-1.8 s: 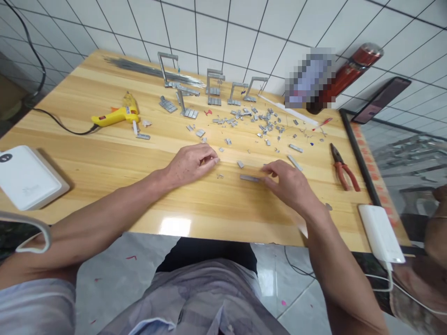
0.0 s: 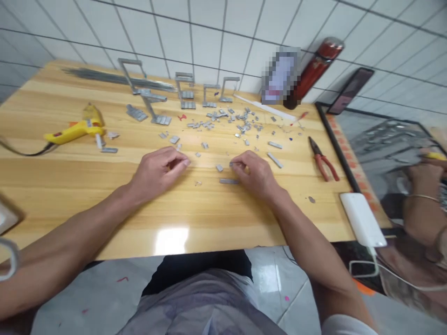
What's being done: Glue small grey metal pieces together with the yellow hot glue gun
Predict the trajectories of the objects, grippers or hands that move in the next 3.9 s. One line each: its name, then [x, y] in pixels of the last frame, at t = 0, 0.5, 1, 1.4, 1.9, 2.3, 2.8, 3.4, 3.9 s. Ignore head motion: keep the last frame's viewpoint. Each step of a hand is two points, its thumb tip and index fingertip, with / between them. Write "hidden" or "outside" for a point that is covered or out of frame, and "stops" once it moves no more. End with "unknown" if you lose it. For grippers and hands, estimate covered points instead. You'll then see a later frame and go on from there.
small grey metal piece: [188, 162] [204, 176] [194, 168] [196, 169] stops
left hand: [188, 160]/[187, 167] [202, 180]/[201, 173] [197, 168]/[196, 168] [198, 169]/[197, 171] [197, 170]/[196, 171] [198, 170]/[197, 172] [199, 173]/[199, 177] [195, 170]/[195, 174] [195, 170]/[195, 175]
right hand: [237, 164]/[233, 167] [207, 176]/[205, 177] [248, 152]/[243, 149] [297, 142]/[294, 141] [333, 139]/[331, 141] [368, 139]/[367, 143] [228, 163]/[225, 167] [227, 164]/[224, 167] [253, 146]/[247, 148]

